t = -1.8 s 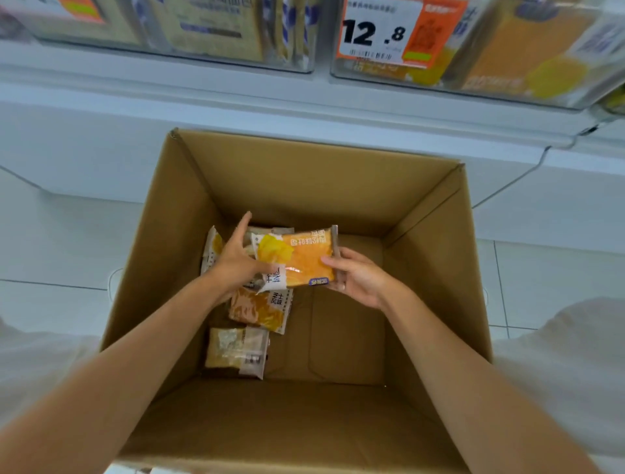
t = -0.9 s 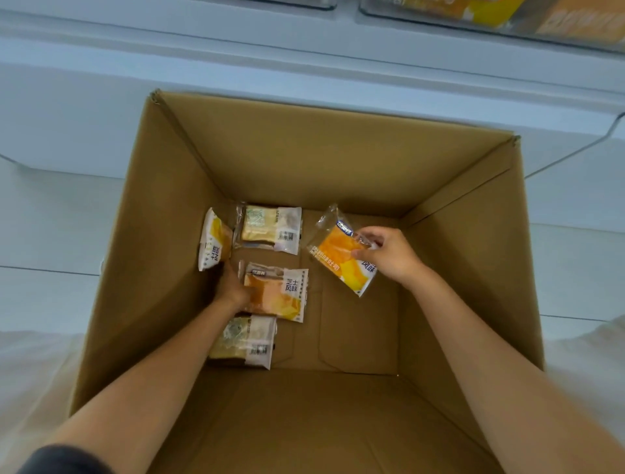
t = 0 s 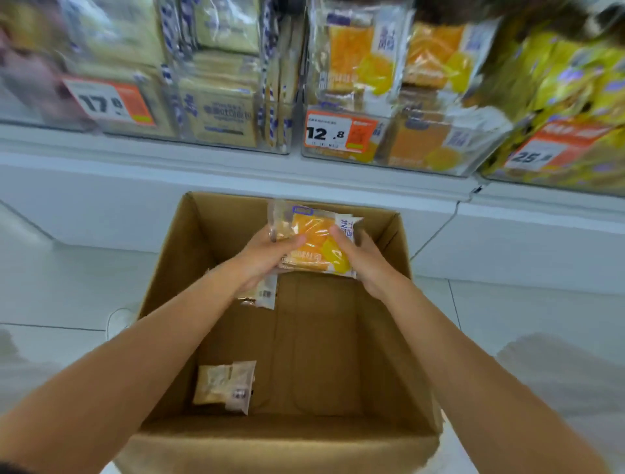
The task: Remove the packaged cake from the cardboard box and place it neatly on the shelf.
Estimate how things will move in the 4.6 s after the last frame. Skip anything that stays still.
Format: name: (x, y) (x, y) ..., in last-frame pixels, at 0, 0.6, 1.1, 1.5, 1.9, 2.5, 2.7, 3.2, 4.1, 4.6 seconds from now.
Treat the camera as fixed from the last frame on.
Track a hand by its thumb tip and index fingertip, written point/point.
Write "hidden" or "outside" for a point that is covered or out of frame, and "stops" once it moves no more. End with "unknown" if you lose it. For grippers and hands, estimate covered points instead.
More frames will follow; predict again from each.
orange packaged cake: (312, 240) (474, 52) (461, 54) (462, 57) (458, 63) stops
orange packaged cake: (259, 291) (259, 291) (259, 291) (259, 291) (259, 291) (253, 290) (260, 290) (277, 306) (307, 295) (307, 268)
orange packaged cake: (213, 279) (213, 279) (213, 279) (213, 279) (213, 279) (213, 279) (213, 279) (213, 279) (242, 287) (293, 231)
left hand: (310, 242)/(309, 234) (425, 60)/outside (411, 83)/(423, 18) (407, 83)/(413, 35) (294, 233)/(293, 223) (254, 304)/(252, 277) (258, 298)/(256, 297) (274, 286)/(283, 293) (232, 290)/(232, 284) (299, 197)/(311, 220)
right hand: (322, 227)/(342, 230) (479, 48)/(484, 54) (438, 86)/(511, 17) (438, 97)/(488, 34) (334, 253)/(334, 235) (300, 302)/(302, 293) (299, 301)/(300, 289) (290, 280)/(301, 256) (312, 285)/(311, 278) (312, 243)/(310, 241)

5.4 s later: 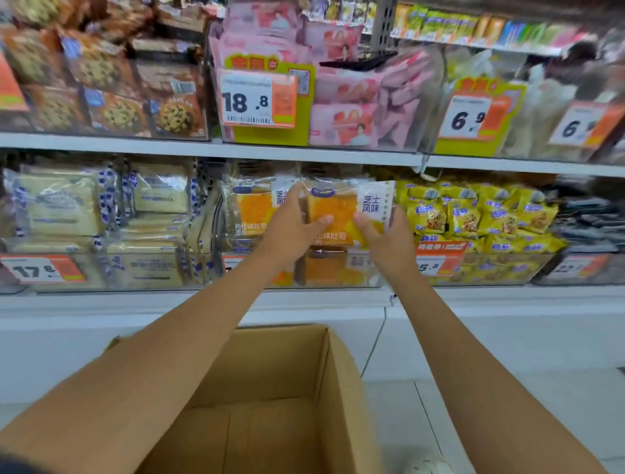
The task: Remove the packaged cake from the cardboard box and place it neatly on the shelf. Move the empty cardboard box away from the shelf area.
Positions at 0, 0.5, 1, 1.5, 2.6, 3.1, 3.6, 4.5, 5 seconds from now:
orange packaged cake: outside outside outside outside (231, 367) (261, 207) (261, 213) stops
left hand: (332, 217)/(305, 187) (333, 222)/(295, 178) (295, 246)/(282, 231) outside (213, 369)/(199, 332) (250, 205)/(227, 172) (277, 229)/(272, 184) (282, 237)/(279, 200) (234, 373)/(219, 319)
right hand: (353, 213)/(372, 210) (340, 224)/(392, 194) (330, 252)/(344, 217) (244, 473)/(248, 443) (248, 365)/(258, 316) (277, 211)/(285, 184) (305, 226)/(317, 190) (311, 230)/(324, 192) (302, 358)/(316, 320)

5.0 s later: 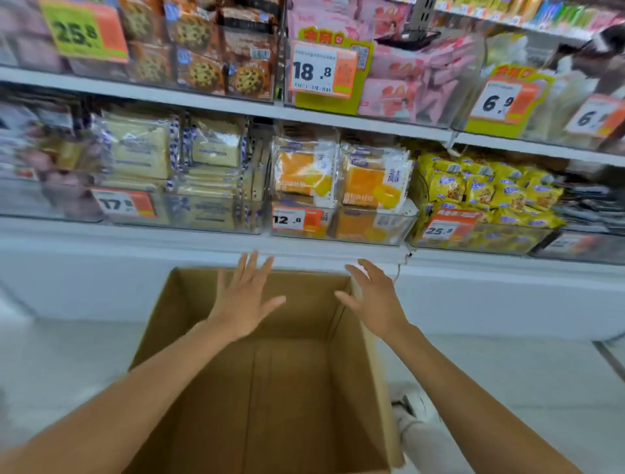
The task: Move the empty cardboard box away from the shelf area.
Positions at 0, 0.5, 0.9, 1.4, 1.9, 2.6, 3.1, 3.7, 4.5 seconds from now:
cardboard box: (264, 376) (262, 399) (338, 423) outside outside outside outside outside outside
left hand: (284, 296)/(271, 255) (155, 409)/(146, 403) (265, 408)/(243, 371) (550, 345)/(504, 291) outside outside outside outside outside
right hand: (336, 291)/(347, 265) (344, 426)/(364, 384) (427, 437)/(441, 432) outside outside unknown

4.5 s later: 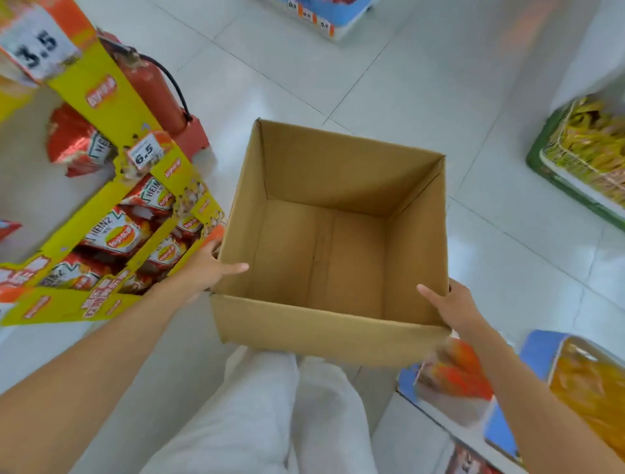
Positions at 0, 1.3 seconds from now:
cardboard box: (334, 249) (263, 112)
left hand: (249, 267)/(228, 239) (255, 156)/(235, 166)
right hand: (417, 288)/(424, 289) (305, 83)/(305, 81)

